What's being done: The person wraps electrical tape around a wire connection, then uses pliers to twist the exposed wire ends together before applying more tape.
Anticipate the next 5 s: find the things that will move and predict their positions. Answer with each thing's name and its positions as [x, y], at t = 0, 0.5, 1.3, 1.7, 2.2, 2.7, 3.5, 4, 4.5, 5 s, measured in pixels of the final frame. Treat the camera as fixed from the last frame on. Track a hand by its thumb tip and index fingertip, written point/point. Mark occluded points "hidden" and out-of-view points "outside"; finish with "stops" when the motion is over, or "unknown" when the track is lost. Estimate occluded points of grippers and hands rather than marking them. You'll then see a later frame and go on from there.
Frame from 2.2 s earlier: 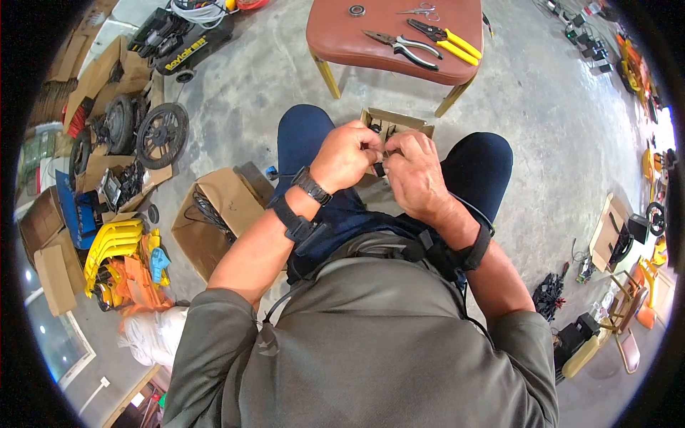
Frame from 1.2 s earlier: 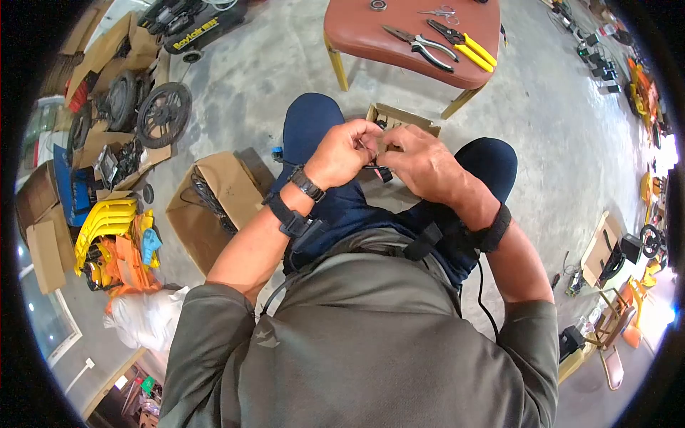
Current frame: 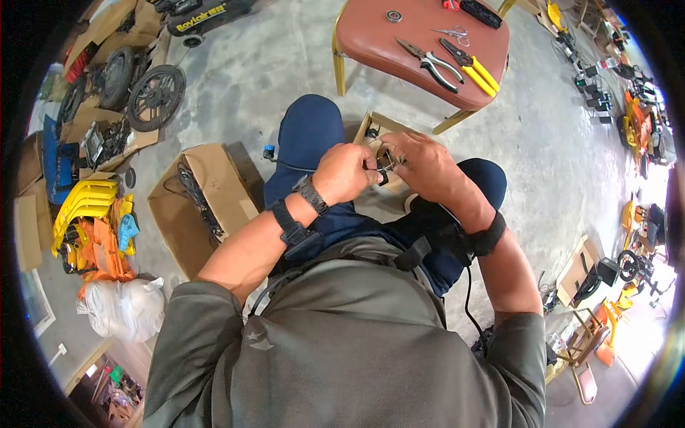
black cable with taped wire splice and blue connector: [383, 170] [384, 170] [381, 171] [376, 165] [385, 167] [377, 176] [361, 171] [364, 152] [378, 157] [396, 183]
left hand: [378, 178]/[368, 173] [378, 178]/[368, 172] [379, 177]/[369, 172] [375, 168]/[369, 163] [378, 173]/[369, 167] [376, 182]/[369, 173] [367, 185]/[366, 179] [370, 163]/[366, 158] [383, 156]/[378, 157] [386, 184]/[379, 178]
right hand: [401, 164]/[388, 140] [398, 166]/[389, 141] [394, 175]/[399, 173] [388, 170]/[397, 167] [407, 169]/[395, 155] [394, 181]/[387, 173] [377, 191]/[374, 187] [386, 172]/[388, 163] [394, 166]/[402, 153] [422, 210]/[427, 198]

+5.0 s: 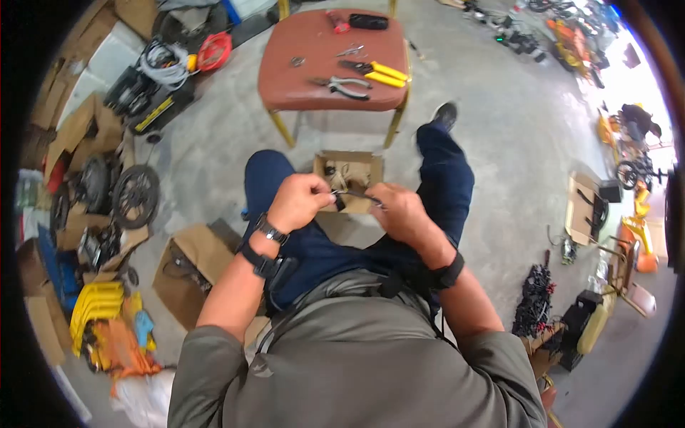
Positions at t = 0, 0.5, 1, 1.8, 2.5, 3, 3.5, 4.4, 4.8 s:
black cable with taped wire splice and blue connector: [340, 194] [342, 198] [330, 190] [316, 193] [320, 196] [319, 195] [318, 195] [321, 195] [325, 192]
left hand: [332, 198]/[326, 196] [339, 209]/[333, 203] [336, 201]/[327, 177] [328, 201]/[330, 195] [330, 205]/[331, 198] [329, 204]/[327, 197] [329, 205]/[330, 198] [330, 206]/[328, 195] [329, 199]/[325, 188]
right hand: [373, 208]/[373, 196] [378, 200]/[374, 197] [365, 192]/[365, 196] [330, 189]/[316, 186] [329, 193]/[327, 189] [335, 188]/[329, 180] [331, 191]/[319, 189] [332, 191]/[332, 185] [346, 107]/[337, 87]

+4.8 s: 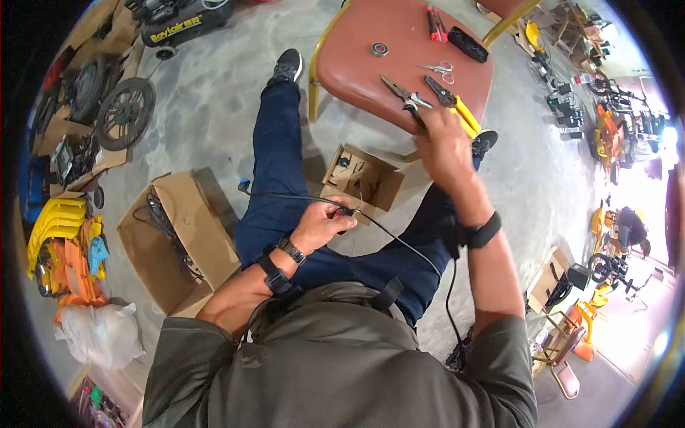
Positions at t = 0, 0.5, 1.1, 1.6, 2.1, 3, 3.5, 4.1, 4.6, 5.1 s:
black cable with taped wire splice and blue connector: [349, 210] [351, 209] [350, 214] [348, 214] [347, 214] [358, 215] [374, 198] [370, 204] [363, 198] [363, 199]
needle-nose pliers with gray and black handles: [411, 102] [426, 145] [390, 230] [389, 228] [383, 224] [387, 215] [389, 201] [405, 210] [400, 199] [400, 201]
left hand: [353, 222]/[350, 204] [354, 221]/[353, 204] [348, 226]/[349, 211] [348, 225]/[348, 211] [349, 226]/[345, 208] [351, 218]/[346, 218] [371, 194]/[361, 201] [360, 204]/[355, 203] [354, 199]/[347, 197] [353, 200]/[348, 200]
right hand: [418, 140]/[422, 115] [432, 182]/[424, 156] [403, 247]/[403, 226] [406, 239]/[404, 216] [399, 232]/[397, 210] [407, 226]/[407, 219] [401, 219]/[406, 212] [422, 224]/[425, 200] [419, 207]/[417, 181] [416, 207]/[413, 181]

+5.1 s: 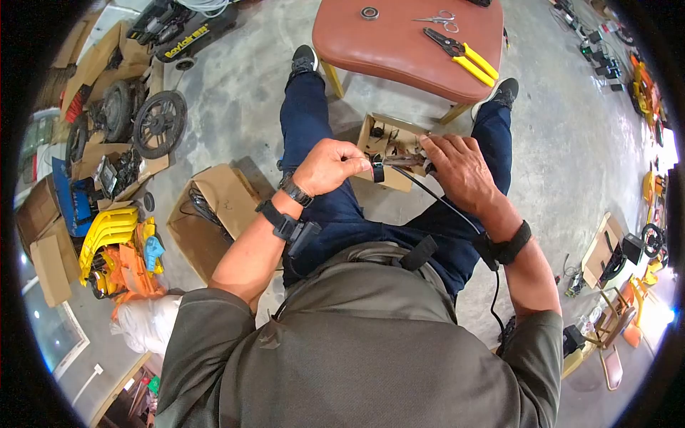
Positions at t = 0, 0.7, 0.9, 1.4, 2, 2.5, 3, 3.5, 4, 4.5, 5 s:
black cable with taped wire splice and blue connector: [378, 164] [376, 173] [376, 174] [382, 161] [383, 160] [370, 181] [367, 185] [373, 171] [380, 161] [373, 168] [371, 158]
needle-nose pliers with gray and black handles: [421, 162] [409, 164] [408, 164] [416, 166] [409, 163] [403, 173] [398, 169] [407, 167] [394, 157] [424, 161] [408, 38]
left hand: [367, 166]/[363, 166] [364, 172]/[361, 174] [363, 173]/[360, 175] [372, 164]/[366, 165] [376, 160]/[370, 164] [358, 182]/[354, 182] [354, 187]/[354, 185] [361, 175]/[358, 176] [376, 166]/[368, 164] [360, 169]/[358, 169] [362, 165]/[358, 164]
right hand: [434, 166]/[425, 138] [427, 174]/[411, 143] [426, 173]/[414, 148] [436, 169]/[433, 157] [426, 168]/[427, 157] [421, 178]/[405, 153] [417, 170]/[392, 152] [425, 172]/[417, 156] [413, 170]/[414, 164] [426, 178]/[428, 154] [421, 51]/[416, 30]

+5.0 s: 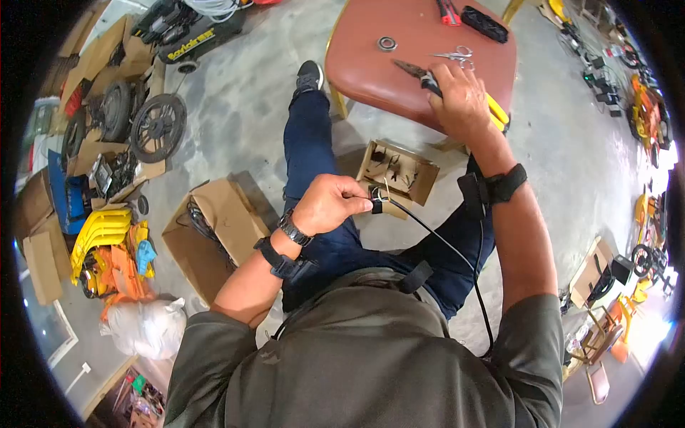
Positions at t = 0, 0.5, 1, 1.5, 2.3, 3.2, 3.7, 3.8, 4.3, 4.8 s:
black cable with taped wire splice and blue connector: [378, 199] [377, 207] [386, 242] [383, 243] [388, 241] [388, 242] [389, 240] [388, 240] [387, 238] [382, 226]
left hand: [369, 205]/[365, 204] [368, 212]/[362, 210] [372, 245]/[367, 239] [370, 246]/[366, 242] [377, 242]/[381, 231] [374, 242]/[381, 237] [378, 240]/[381, 230] [379, 239]/[381, 230] [376, 241]/[375, 235] [375, 232]/[375, 222]
right hand: [436, 92]/[435, 70] [390, 222]/[393, 212] [407, 241]/[405, 252] [401, 247]/[401, 246] [402, 242]/[398, 251] [400, 243]/[402, 253] [403, 240]/[394, 249] [403, 239]/[394, 248] [402, 241]/[398, 242] [452, 107]/[444, 77]

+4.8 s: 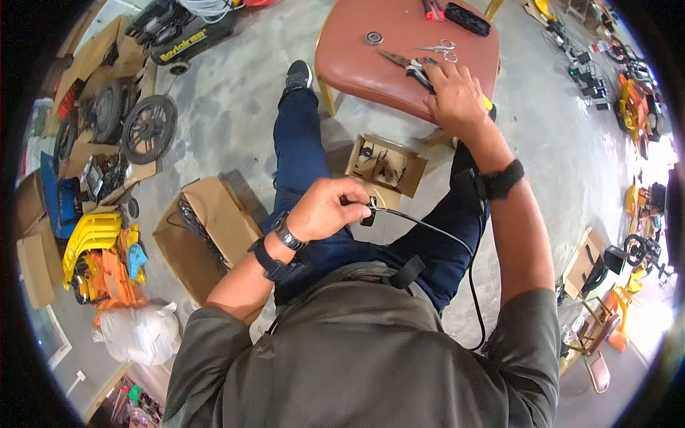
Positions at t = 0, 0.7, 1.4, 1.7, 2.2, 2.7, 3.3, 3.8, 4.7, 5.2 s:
black cable with taped wire splice and blue connector: [372, 209] [365, 204] [375, 214] [375, 212] [373, 212] [372, 211] [376, 195] [368, 197] [367, 203] [364, 204]
needle-nose pliers with gray and black handles: [414, 70] [438, 98] [428, 211] [423, 207] [415, 205] [412, 205] [387, 192] [403, 182] [399, 192] [396, 193]
left hand: [366, 215]/[365, 205] [355, 211]/[354, 203] [366, 218]/[364, 210] [365, 217]/[363, 209] [364, 216]/[362, 210] [364, 215]/[361, 210] [368, 196]/[361, 193] [360, 199]/[355, 199] [357, 207]/[352, 204] [354, 210]/[349, 205]
right hand: [436, 94]/[428, 65] [452, 131]/[434, 106] [441, 219]/[430, 193] [437, 220]/[429, 196] [432, 217]/[420, 192] [430, 209]/[422, 195] [412, 204]/[413, 195] [432, 188]/[426, 177] [415, 196]/[404, 176] [416, 203]/[399, 181]

